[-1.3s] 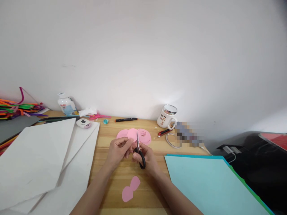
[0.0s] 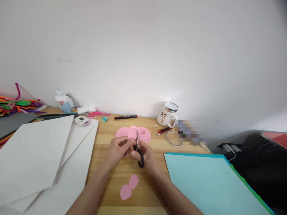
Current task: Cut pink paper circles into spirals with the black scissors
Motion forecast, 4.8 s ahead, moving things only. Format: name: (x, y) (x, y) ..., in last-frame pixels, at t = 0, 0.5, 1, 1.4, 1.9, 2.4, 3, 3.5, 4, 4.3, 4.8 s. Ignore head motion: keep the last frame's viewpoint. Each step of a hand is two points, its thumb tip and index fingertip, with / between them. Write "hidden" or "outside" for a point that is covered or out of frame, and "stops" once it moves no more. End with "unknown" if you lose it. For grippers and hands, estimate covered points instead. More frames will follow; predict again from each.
left hand: (135, 139)/(131, 150) (133, 138)/(131, 148) (134, 138)/(131, 148) (135, 139)/(130, 151) (133, 138)/(130, 148) (129, 135)/(128, 144) (133, 138)/(130, 149) (134, 139)/(130, 149) (133, 138)/(129, 147) (131, 137)/(130, 145) (129, 136)/(129, 142)

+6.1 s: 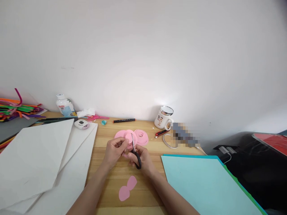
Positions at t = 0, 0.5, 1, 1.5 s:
black-handled scissors: (135, 153) (142, 147) (134, 151) (152, 131)
pink paper spiral: (130, 138) (130, 152) (131, 155) (145, 131)
left hand: (130, 140)/(127, 149) (114, 133)/(115, 140) (117, 136)/(120, 142) (113, 136)/(116, 143)
right hand: (127, 154)/(128, 153) (134, 145)/(137, 142) (138, 151)/(137, 148) (152, 133)/(152, 129)

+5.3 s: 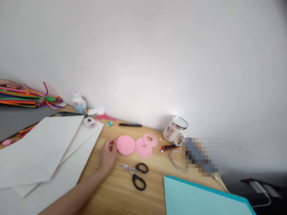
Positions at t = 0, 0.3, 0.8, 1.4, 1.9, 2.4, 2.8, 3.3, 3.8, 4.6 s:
black-handled scissors: (135, 173) (135, 173) (135, 173) (135, 173) (128, 172) (130, 177) (140, 148) (143, 151) (143, 150) (141, 152)
small pink paper center piece: (116, 143) (116, 142) (112, 142) outside hidden hidden hidden hidden hidden hidden
pink paper circle: (126, 145) (126, 145) (126, 145) (126, 145) (128, 144) (127, 143) (127, 143) (126, 143) (126, 140) (126, 131)
left hand: (116, 141)/(117, 142) (116, 142)/(117, 143) (114, 140)/(115, 142) (105, 200)/(109, 204) (126, 157)/(126, 152) (125, 152)/(124, 150) (124, 153)/(125, 150) (124, 149)/(120, 151) (125, 145)/(121, 146) (122, 133)/(121, 130)

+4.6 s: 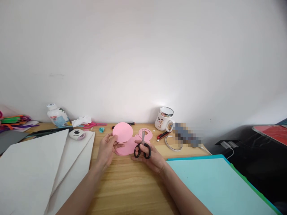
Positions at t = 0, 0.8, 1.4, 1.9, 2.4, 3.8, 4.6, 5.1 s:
black-handled scissors: (143, 147) (148, 143) (144, 146) (142, 146) (147, 145) (137, 157) stops
pink paper circle: (122, 132) (113, 130) (110, 131) (117, 128) (134, 142) (124, 138) stops
left hand: (119, 135)/(117, 133) (111, 135)/(110, 134) (109, 135)/(109, 135) (116, 133)/(114, 133) (135, 148)/(131, 156) (131, 145)/(129, 153) (133, 148)/(132, 143) (132, 146)/(132, 148)
right hand: (141, 145)/(137, 142) (142, 141)/(142, 139) (141, 143)/(138, 141) (137, 147)/(136, 141) (139, 146)/(139, 143) (131, 160)/(130, 156) (131, 161)/(132, 155) (132, 157)/(132, 156)

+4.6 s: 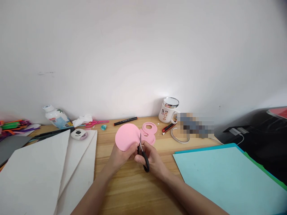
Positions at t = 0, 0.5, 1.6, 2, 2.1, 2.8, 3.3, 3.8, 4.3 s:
left hand: (136, 145)/(135, 140) (136, 143)/(135, 144) (137, 144)/(134, 152) (136, 143)/(133, 152) (135, 143)/(133, 152) (137, 144)/(133, 153) (136, 143)/(133, 152) (135, 142)/(131, 153) (136, 144)/(133, 152)

